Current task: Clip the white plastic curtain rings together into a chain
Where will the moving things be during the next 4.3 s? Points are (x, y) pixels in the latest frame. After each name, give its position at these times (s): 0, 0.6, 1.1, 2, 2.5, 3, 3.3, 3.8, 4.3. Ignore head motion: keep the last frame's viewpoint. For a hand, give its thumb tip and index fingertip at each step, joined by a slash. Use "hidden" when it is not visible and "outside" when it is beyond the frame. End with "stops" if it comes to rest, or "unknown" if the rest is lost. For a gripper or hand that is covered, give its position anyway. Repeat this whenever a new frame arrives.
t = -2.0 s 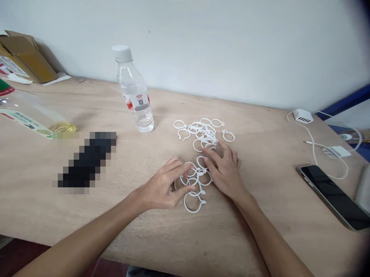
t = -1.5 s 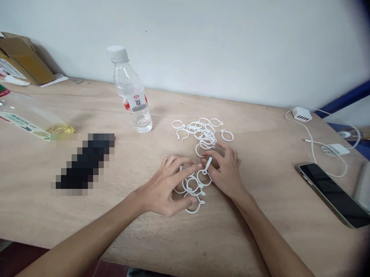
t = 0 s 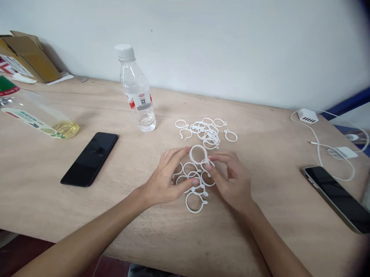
white plastic curtain ring: (198, 155) (190, 170) stops
white plastic curtain ring: hidden hidden (211, 144) (210, 142) (213, 145) (196, 146) (197, 147) (196, 148) (193, 152)
left hand: (196, 180)/(195, 149) (197, 181)/(196, 166) (193, 176)/(195, 161) (192, 162)/(200, 161) (199, 144)/(201, 141) (205, 154)/(201, 138) (206, 155)/(203, 147) (205, 155)/(202, 145) (207, 161)/(209, 151)
right hand: (208, 163)/(206, 160) (199, 171)/(194, 168) (226, 153)/(220, 156) (220, 149)/(218, 149) (223, 146)/(218, 147) (206, 150)/(203, 146) (207, 148)/(203, 146) (213, 145)/(209, 147) (219, 140)/(219, 141)

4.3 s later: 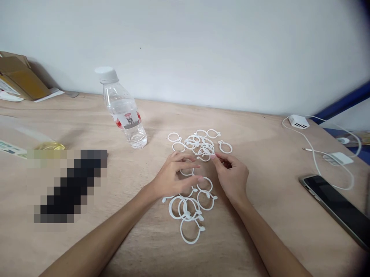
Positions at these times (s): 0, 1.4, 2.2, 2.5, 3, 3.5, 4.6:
white plastic curtain ring: hidden (219, 150) (230, 148) (228, 157) (240, 164) (243, 160) (194, 170)
white plastic curtain ring: hidden hidden (220, 148) (218, 155) (225, 160) (227, 156) (227, 156)
left hand: (202, 180)/(203, 168) (196, 166)/(199, 164) (195, 165)/(198, 164) (195, 165)/(198, 164) (195, 165)/(199, 164) (195, 165)/(199, 164) (202, 177)/(205, 160)
right hand: (213, 154)/(214, 155) (221, 153)/(219, 154) (233, 152)/(231, 152) (232, 156)/(231, 156) (241, 158)/(239, 156) (248, 154)/(247, 153) (204, 165)/(202, 161)

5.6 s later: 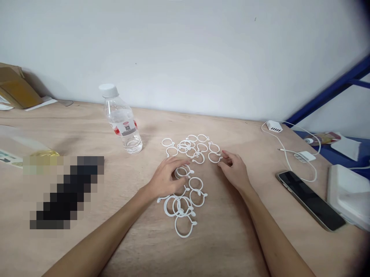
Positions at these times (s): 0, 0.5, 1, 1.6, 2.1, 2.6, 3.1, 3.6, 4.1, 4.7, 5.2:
white plastic curtain ring: (183, 170) (185, 180) (185, 180) (185, 180) (185, 180) (185, 180) hidden hidden hidden hidden hidden
white plastic curtain ring: (214, 157) (210, 156) (184, 167) (183, 168) (184, 178) (184, 178) (184, 178) hidden hidden hidden hidden
white plastic curtain ring: (172, 152) (172, 152) (172, 152) (172, 152) (172, 152) (173, 152) (177, 161) (175, 169) (176, 172) (178, 171) (181, 167)
left hand: (185, 177)/(192, 165) (193, 175)/(194, 172) (192, 174)/(190, 159) (192, 175)/(190, 165) (166, 148)/(174, 149) (172, 159)/(176, 157) (180, 167)/(184, 165) (184, 175)/(183, 161) (179, 172)/(185, 162) (183, 177)/(189, 162) (186, 174)/(186, 162)
right hand: (221, 162)/(222, 151) (216, 158)/(216, 156) (193, 170)/(193, 166) (191, 169)/(189, 170) (193, 173)/(188, 171) (192, 172)/(188, 170) (185, 174)/(181, 158) (184, 174)/(178, 166) (182, 173)/(177, 168) (186, 171)/(184, 170) (189, 167)/(185, 161)

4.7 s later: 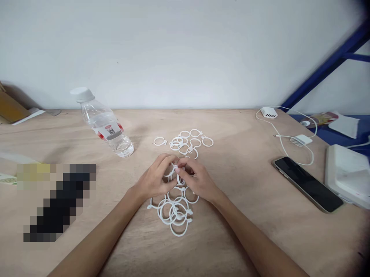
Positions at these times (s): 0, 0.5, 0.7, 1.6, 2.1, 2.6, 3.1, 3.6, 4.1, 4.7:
white plastic curtain ring: (183, 149) (183, 149) (183, 149) (183, 150) (176, 163) (174, 166) (171, 167) (170, 172) (170, 172) hidden
white plastic curtain ring: hidden hidden hidden hidden (183, 150) (183, 150) (183, 150) (181, 150) (184, 156) (174, 161)
white plastic curtain ring: hidden hidden hidden hidden (176, 142) (176, 142) (176, 142) (176, 142) (180, 149) (180, 149)
left hand: (176, 175)/(180, 160) (178, 172)/(177, 159) (178, 172)/(178, 162) (175, 167)/(178, 153) (178, 171)/(180, 154) (178, 172)/(179, 161) (171, 173)/(179, 158) (171, 169)/(179, 164) (175, 166)/(179, 158) (179, 169)/(178, 154)
right hand: (177, 169)/(175, 168) (181, 165)/(176, 159) (181, 165)/(175, 161) (189, 158)/(189, 158) (180, 168)/(179, 168) (181, 166)/(178, 165) (193, 155)/(194, 147) (189, 152)/(188, 149) (192, 150)/(192, 149) (182, 156)/(180, 155)

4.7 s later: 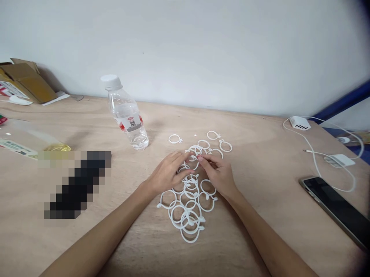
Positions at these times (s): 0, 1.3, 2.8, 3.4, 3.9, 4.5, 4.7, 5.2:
white plastic curtain ring: (192, 162) (191, 156) (190, 165) (184, 168) (187, 166) hidden hidden hidden
white plastic curtain ring: (193, 152) (193, 152) (193, 152) (193, 152) (194, 155) (188, 165) (188, 163) (187, 167)
left hand: (195, 172)/(196, 156) (190, 173)/(198, 163) (192, 171)/(194, 160) (186, 168)/(193, 169) (191, 167)/(193, 158) (195, 175)/(196, 156) (191, 172)/(197, 154) (190, 172)/(196, 162)
right hand: (200, 158)/(196, 157) (201, 157)/(196, 155) (200, 164)/(194, 164) (196, 161)/(189, 159) (208, 160)/(202, 157) (196, 162)/(194, 162) stops

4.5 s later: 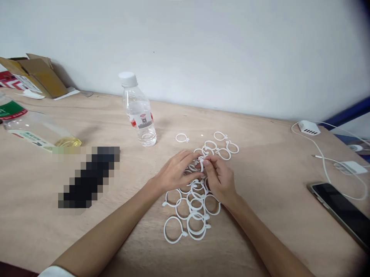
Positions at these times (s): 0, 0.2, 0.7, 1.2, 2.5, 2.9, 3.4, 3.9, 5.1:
white plastic curtain ring: (203, 153) (203, 153) (203, 153) (203, 153) (203, 158) (204, 159) (211, 163) (214, 159) (202, 157)
left hand: (203, 174)/(204, 155) (199, 171)/(206, 154) (198, 172)/(204, 161) (198, 172)/(203, 163) (203, 173)/(202, 159) (203, 172)/(202, 160) (204, 172)/(204, 158) (204, 171)/(201, 155) (203, 169)/(203, 148)
right hand: (205, 162)/(201, 161) (205, 161)/(203, 154) (203, 162)/(199, 161) (212, 158)/(207, 151) (210, 162)/(203, 157) (210, 162)/(205, 158) (217, 162)/(211, 160) (222, 160)/(218, 156) (211, 159)/(207, 154)

